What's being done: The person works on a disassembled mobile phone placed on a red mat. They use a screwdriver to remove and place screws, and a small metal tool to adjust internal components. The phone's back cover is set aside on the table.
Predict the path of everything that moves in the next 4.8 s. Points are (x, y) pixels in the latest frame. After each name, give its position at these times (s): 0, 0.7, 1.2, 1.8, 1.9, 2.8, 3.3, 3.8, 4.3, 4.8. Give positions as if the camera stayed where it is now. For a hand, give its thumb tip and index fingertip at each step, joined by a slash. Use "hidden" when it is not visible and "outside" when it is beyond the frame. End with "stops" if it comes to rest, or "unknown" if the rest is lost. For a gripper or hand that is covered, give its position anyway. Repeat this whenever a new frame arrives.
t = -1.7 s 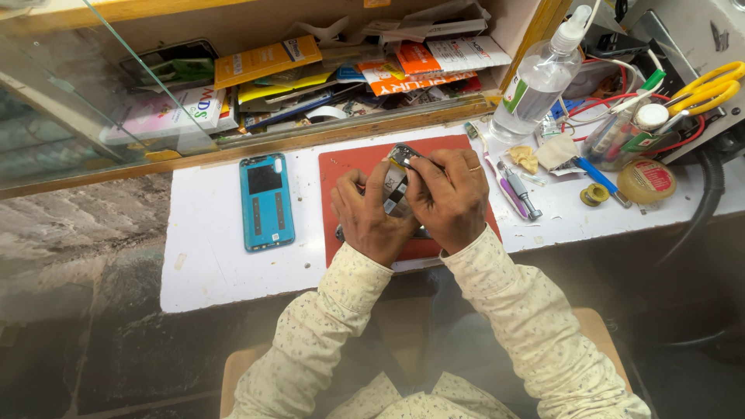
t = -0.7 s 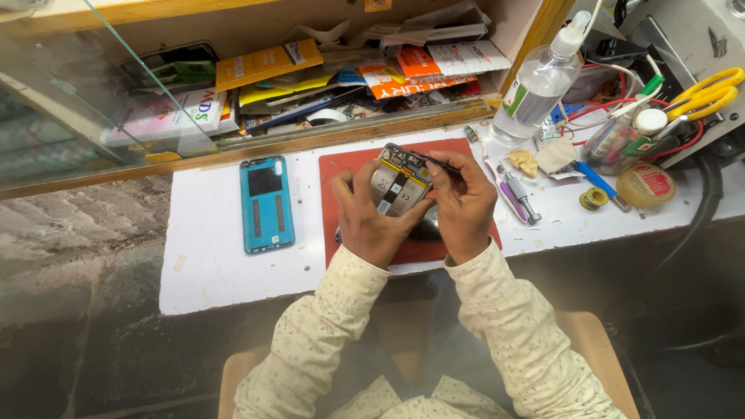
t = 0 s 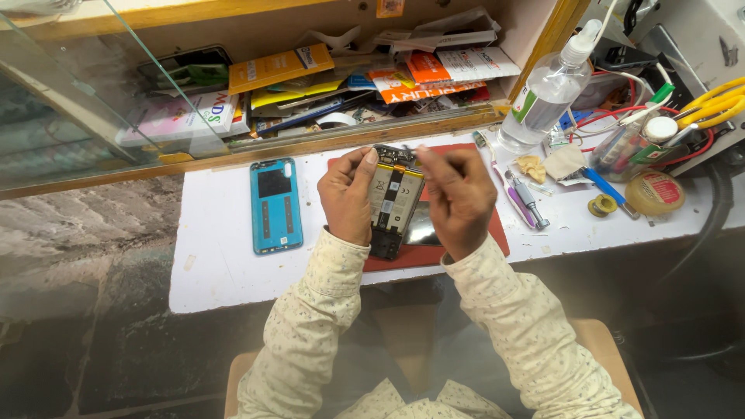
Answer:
disassembled phone: (393, 200) (392, 202) (393, 203) (394, 203) (394, 203) (392, 204) (369, 192) (368, 219) (393, 219) (373, 232)
small black plastic cover plate: (425, 166) (397, 160) (398, 162) (401, 165) (401, 165) (400, 169) (384, 155) (396, 197) (424, 205) (402, 219)
left hand: (370, 156)/(377, 150) (372, 162)/(377, 150) (367, 160)/(373, 150) (371, 161)/(371, 154) (370, 162)/(371, 156) (348, 160)/(376, 157) (352, 146)/(358, 139) (386, 173)/(387, 174) (420, 176)/(422, 180) (399, 192)/(402, 197)
right hand: (427, 167)/(424, 147) (408, 174)/(414, 155) (406, 180)/(417, 160) (418, 178)/(432, 159) (419, 180)/(428, 158) (418, 181)/(429, 171) (425, 195)/(432, 172) (419, 247)/(417, 204) (419, 252)/(424, 189) outside

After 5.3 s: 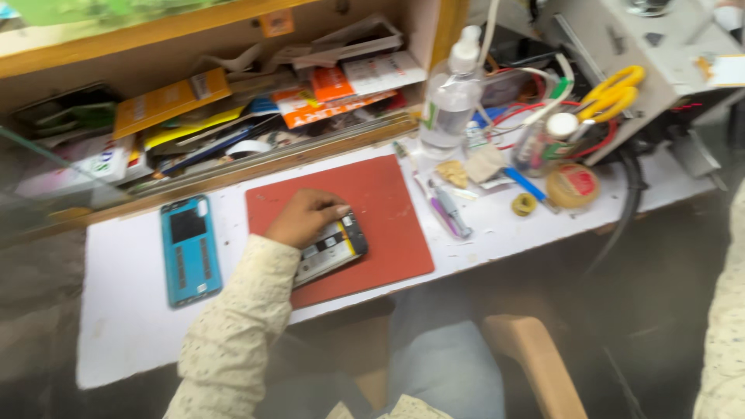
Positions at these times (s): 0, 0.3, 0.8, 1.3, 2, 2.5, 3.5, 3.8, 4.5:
disassembled phone: (325, 253) (334, 252) (336, 258) (310, 256) (314, 262) (305, 271) stops
grey precision screwdriver: (451, 209) (451, 209) (451, 209) (451, 209) (451, 209) (451, 209) (475, 192) (456, 234) (429, 225)
small black plastic cover plate: (355, 235) (373, 236) (387, 240) stops
left hand: (344, 209)/(347, 210) (362, 211)/(362, 210) (381, 216)/(376, 211) (306, 264)/(297, 230) (321, 301)/(303, 244) (293, 262)/(285, 250) (299, 190)/(289, 188) (299, 182)/(288, 186) (279, 202)/(264, 204)

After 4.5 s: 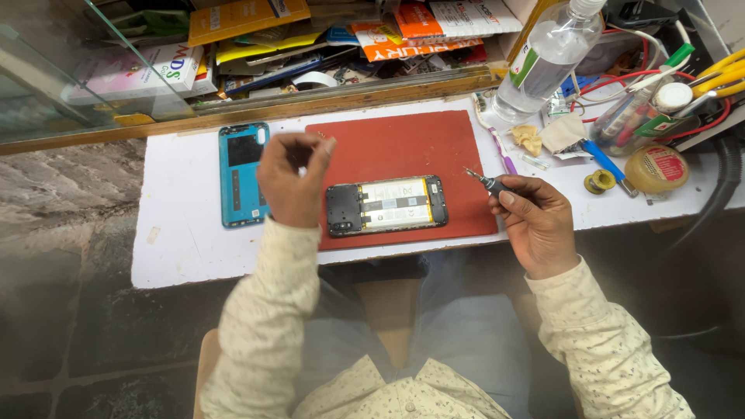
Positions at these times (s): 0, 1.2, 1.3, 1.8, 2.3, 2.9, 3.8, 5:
grey precision screwdriver: (495, 187) (495, 209) (496, 209) (501, 201) (514, 204) (486, 210) (477, 206) (457, 206)
left hand: (332, 146)/(317, 145) (434, 195)/(419, 188) (435, 196)/(420, 190) (437, 196)/(422, 187) (435, 234)/(440, 208) (431, 232)/(441, 210) (433, 233)/(443, 211) (443, 227)/(444, 210)
right hand: (508, 197)/(509, 182) (488, 219)/(506, 198) (488, 221)/(507, 199) (504, 208)/(522, 191) (508, 212)/(523, 187) (482, 219)/(485, 193) (479, 217)/(478, 192) (458, 213)/(454, 190)

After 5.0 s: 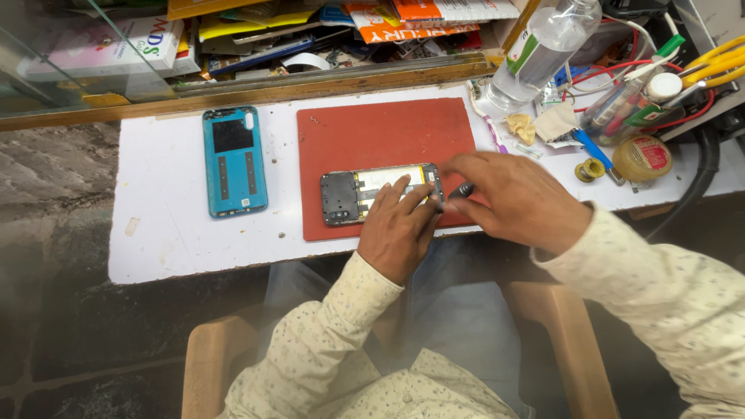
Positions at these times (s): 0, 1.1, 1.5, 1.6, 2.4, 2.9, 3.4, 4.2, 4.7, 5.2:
grey precision screwdriver: (459, 193) (447, 193) (448, 195) (447, 194) (451, 187) (449, 190) (541, 177) (531, 189) stops
left hand: (435, 217)/(436, 199) (428, 217)/(437, 199) (428, 219)/(438, 198) (429, 218)/(439, 197) (429, 218)/(439, 197) (429, 218)/(438, 196) (332, 126)/(327, 123) (328, 111)/(317, 113) (202, 105)/(195, 108) (97, 152)/(95, 145)
right hand: (452, 202)/(448, 178) (442, 196)/(443, 172) (447, 201)/(437, 176) (447, 198)/(443, 176) (444, 191)/(442, 171) (452, 196)/(446, 177) (538, 177)/(554, 162) (530, 190)/(545, 174) (533, 190)/(548, 175) (524, 189)/(538, 177)

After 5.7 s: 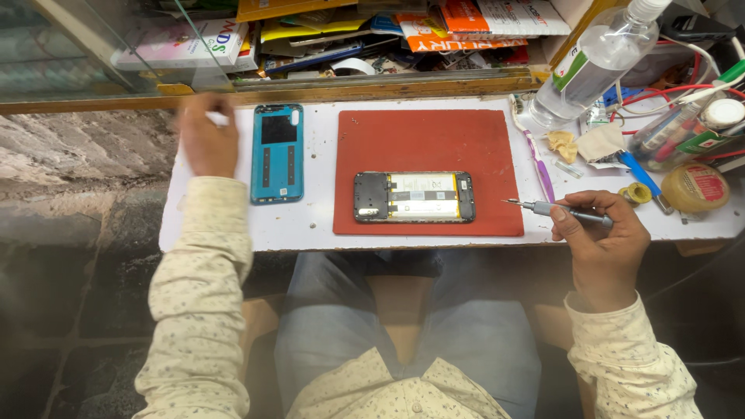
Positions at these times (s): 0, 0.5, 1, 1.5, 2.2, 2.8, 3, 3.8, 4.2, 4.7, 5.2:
teal phone back cover: (277, 154) (276, 139) (277, 140) (276, 148) (270, 144) stops
grey precision screwdriver: (559, 212) (560, 214) (559, 215) (561, 213) (562, 214) (561, 215) (562, 214) (563, 215) (546, 203) (526, 202) (523, 202)
left hand: (241, 88)/(234, 92) (350, 132)/(339, 128) (349, 121)/(336, 124) (315, 175)/(289, 150) (328, 136)/(319, 131) (327, 129)/(312, 133) (322, 126)/(310, 129) (326, 124)/(315, 123) (409, 154)/(397, 151) (462, 185)/(440, 178) (458, 182)/(438, 177)
right hand: (555, 211)/(570, 200) (556, 214)/(570, 203) (554, 214)/(567, 203) (558, 213)/(573, 202) (561, 214)/(576, 203) (558, 215)/(571, 204) (559, 214)/(572, 205) (560, 214)/(573, 205) (545, 204)/(560, 193) (526, 205)/(540, 192) (524, 208)/(537, 198)

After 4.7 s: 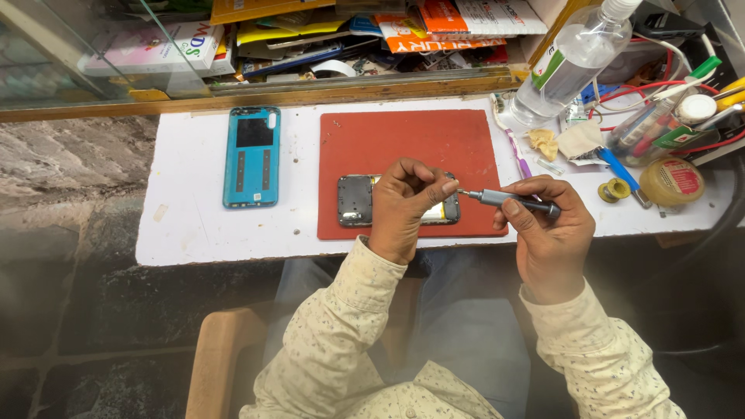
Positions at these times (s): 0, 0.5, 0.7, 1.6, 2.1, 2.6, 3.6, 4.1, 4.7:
grey precision screwdriver: (511, 200) (508, 200) (508, 202) (505, 204) (490, 205) (487, 203) (461, 199) (468, 196) (458, 201)
left hand: (447, 185)/(426, 179) (443, 182)/(424, 178) (441, 181)/(422, 178) (422, 216)/(427, 201) (425, 219)/(425, 207) (426, 219)/(427, 207) (461, 222)/(453, 187) (461, 211)/(457, 168) (472, 223)/(463, 144)
right hand: (511, 203)/(523, 190) (508, 206)/(522, 196) (502, 212)/(517, 202) (494, 215)/(499, 191) (482, 218)/(478, 194) (484, 218)/(476, 193) (454, 209)/(450, 186) (460, 205)/(448, 176) (457, 201)/(458, 187)

